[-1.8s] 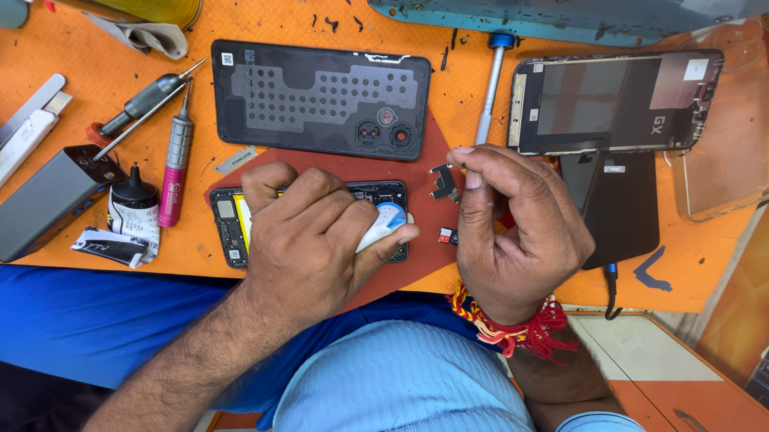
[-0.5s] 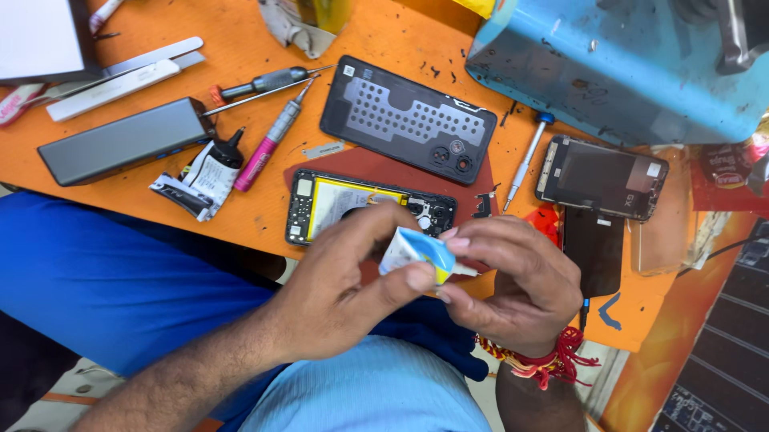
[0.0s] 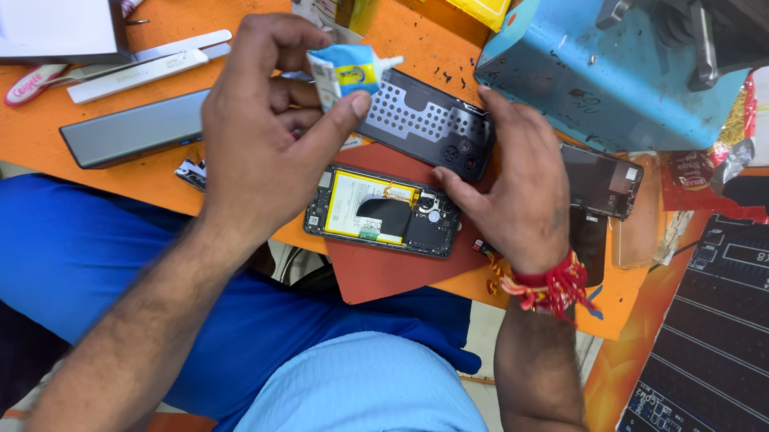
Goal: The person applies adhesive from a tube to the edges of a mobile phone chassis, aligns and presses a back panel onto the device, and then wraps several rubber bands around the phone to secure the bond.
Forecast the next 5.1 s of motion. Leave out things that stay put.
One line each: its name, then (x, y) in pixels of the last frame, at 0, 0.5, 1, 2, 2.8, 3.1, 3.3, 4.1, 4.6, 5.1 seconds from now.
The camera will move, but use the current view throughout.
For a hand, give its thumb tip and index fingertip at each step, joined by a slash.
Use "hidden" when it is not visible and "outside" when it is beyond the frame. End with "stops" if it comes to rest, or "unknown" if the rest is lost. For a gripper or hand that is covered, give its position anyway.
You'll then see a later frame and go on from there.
blue and yellow glue tube: (348, 74) (405, 50) (406, 61) (406, 81) stops
glossy phone back panel: (415, 120) (506, 160) (490, 203) (466, 226) (393, 215) (388, 213) (387, 213) (385, 216) (388, 209) (387, 207)
left hand: (359, 93)/(317, 35) (397, 74)/(374, 22) (438, 143)/(416, 96) (438, 281)/(453, 181) (380, 254)/(408, 180) (378, 254)/(410, 180) (378, 253)/(407, 179) (373, 256)/(396, 196) (342, 214)/(351, 182) (338, 228)/(344, 195)
right hand: (444, 171)/(492, 87) (510, 225)/(591, 131) (505, 229)/(615, 184) (578, 278)/(762, 312) (484, 236)/(518, 197) (453, 244)/(493, 186) (453, 242)/(493, 184) (448, 242)/(486, 182) (456, 241)/(456, 197) (438, 267)/(432, 216)

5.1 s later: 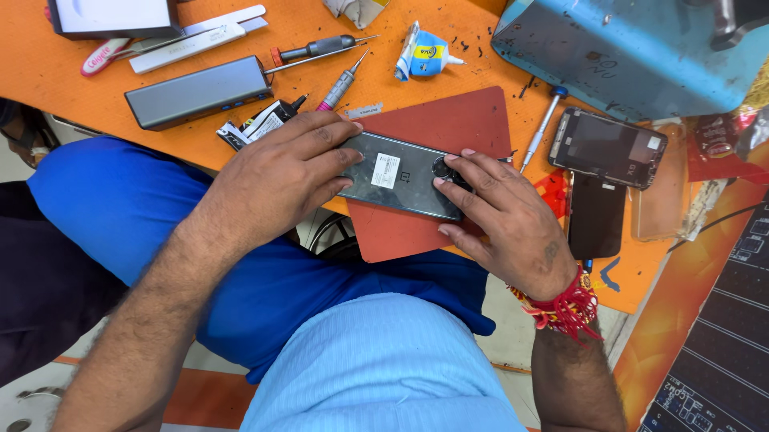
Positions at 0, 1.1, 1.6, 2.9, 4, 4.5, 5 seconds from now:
glossy phone back panel: (396, 175) (393, 159) (409, 146) hidden hidden hidden hidden
black smartphone body: (396, 178) (392, 157) (408, 142) (477, 167) (662, 236) (593, 221) (535, 207)
SIM tray with memory card: hidden hidden hidden hidden hidden (518, 131) (557, 123)
left hand: (348, 189)/(354, 157) (353, 198)/(345, 166) (368, 161)/(384, 128) (421, 198)/(424, 178) (504, 203)/(516, 196) (501, 147)/(507, 121) (543, 156)/(522, 112)
right hand: (444, 232)/(438, 181) (434, 205)/(414, 136) (460, 199)/(442, 130) (496, 178)/(498, 162) (689, 246)/(688, 229) (614, 233)/(631, 208) (522, 225)/(527, 191)

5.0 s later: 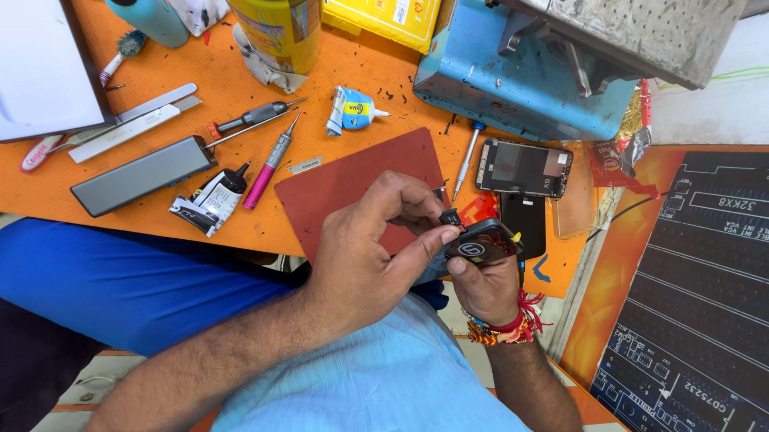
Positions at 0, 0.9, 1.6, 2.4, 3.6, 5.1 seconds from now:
black smartphone body: (463, 250) (440, 255) (433, 268) (434, 264) (381, 223) (404, 233)
SIM tray with memory card: (449, 218) (441, 235) hidden hidden hidden hidden
left hand: (449, 234)/(428, 205) (430, 256)/(423, 235) (410, 257)/(419, 234) (412, 267)/(413, 245) (360, 240)/(355, 229) (340, 251)/(327, 153)
right hand: (456, 262)/(458, 231) (449, 267)/(445, 249) (434, 275)/(432, 260) (431, 273)/(430, 261) (427, 258)/(436, 231) (481, 217)/(394, 196)

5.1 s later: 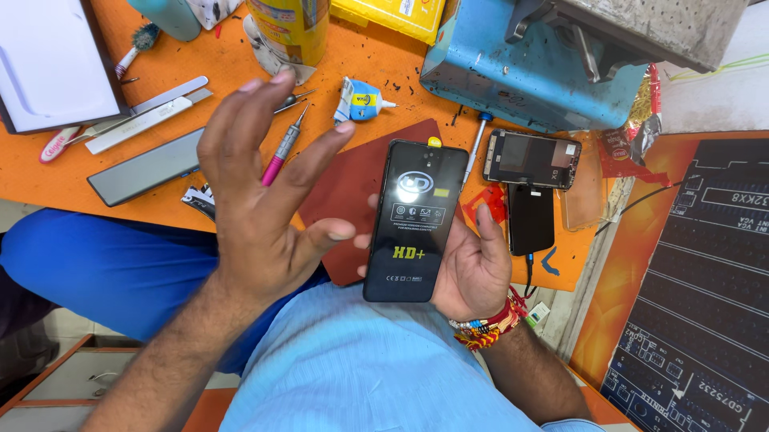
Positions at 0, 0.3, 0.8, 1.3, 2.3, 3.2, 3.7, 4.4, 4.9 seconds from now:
black smartphone body: (413, 221) (417, 221) (423, 219) (429, 218) (414, 231) (419, 245) (402, 227) (395, 203) (410, 207)
wooden drawer: hidden hidden hidden hidden (70, 250) (130, 223) (91, 213) (69, 245) (86, 241)
left hand: (352, 230)/(339, 135) (362, 256)/(352, 183) (384, 276)/(373, 215) (394, 279)/(383, 211) outside (169, 233)/(116, 196) (152, 221)/(127, 197) (149, 281)/(122, 261) (216, 215)/(214, 212)
right hand: (490, 204)/(403, 184) (474, 206)/(402, 183) (470, 213)/(405, 184) (490, 212)/(418, 184) (422, 233)/(405, 219) (425, 246)/(405, 235) (408, 232)/(390, 219) (405, 209)/(381, 199) (421, 216)/(397, 206)

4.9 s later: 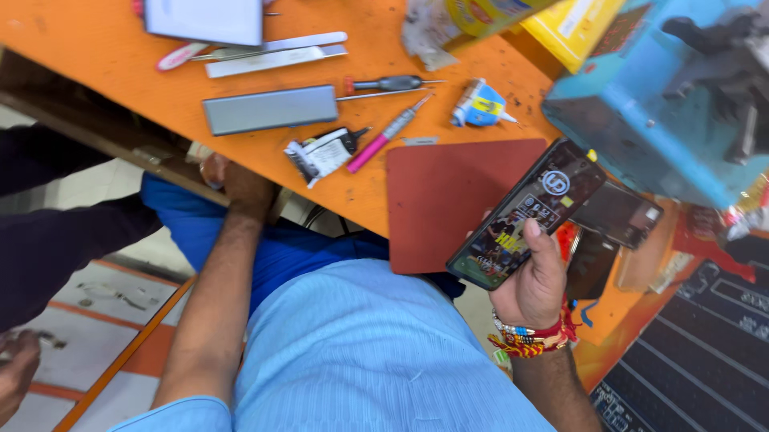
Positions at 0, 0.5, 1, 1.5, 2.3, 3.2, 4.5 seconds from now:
black smartphone body: (526, 214) (578, 240) (595, 250) (572, 255) (474, 221) (451, 222) (502, 278)
bunch of red rubber bands: hidden hidden (303, 214) (502, 192) stops
left hand: (278, 160)/(276, 156) (288, 154)/(282, 145) (308, 214)/(308, 196) (496, 181)/(515, 131) (470, 249)/(467, 241) (449, 248)/(458, 228) (486, 302)/(495, 269)
right hand: (535, 225)/(511, 208) (586, 248)/(576, 222) (603, 259)/(593, 233) (575, 266)/(576, 238) (479, 230)/(466, 211) (492, 224)/(482, 219) (523, 421)/(607, 221)

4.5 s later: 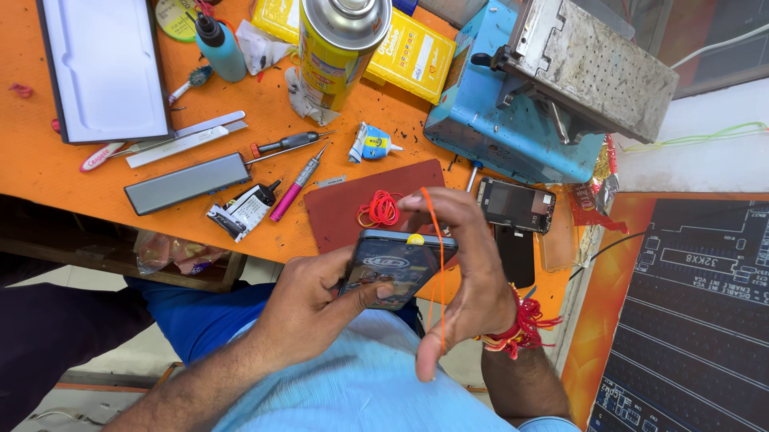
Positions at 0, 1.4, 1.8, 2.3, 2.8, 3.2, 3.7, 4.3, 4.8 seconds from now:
black smartphone body: (394, 269) (411, 249) (417, 239) (333, 215) (362, 263) (292, 237) (296, 240) (382, 286) (390, 274)
orange rubber band: (440, 258) (443, 250) (453, 246) (354, 204) (342, 264) (271, 241) (276, 242) (354, 274) (364, 254)
pinkish-red rubber band: hidden hidden hidden hidden hidden hidden (413, 196) (437, 217) (461, 237)
left hand: (384, 292)/(388, 263) (397, 283)/(375, 194) (406, 285)/(388, 189) (337, 225)/(302, 187) (366, 272)/(367, 246) (294, 243)/(289, 210) (302, 244)/(296, 213) (376, 296)/(393, 250) (386, 293)/(388, 248)
right hand: (422, 381)/(429, 198) (452, 299)/(432, 210) (435, 273)/(435, 213) (380, 259)/(382, 233) (383, 212)/(385, 178) (384, 227)/(391, 215) (423, 210)/(425, 204) (427, 241)/(402, 234) (448, 264)/(447, 204)

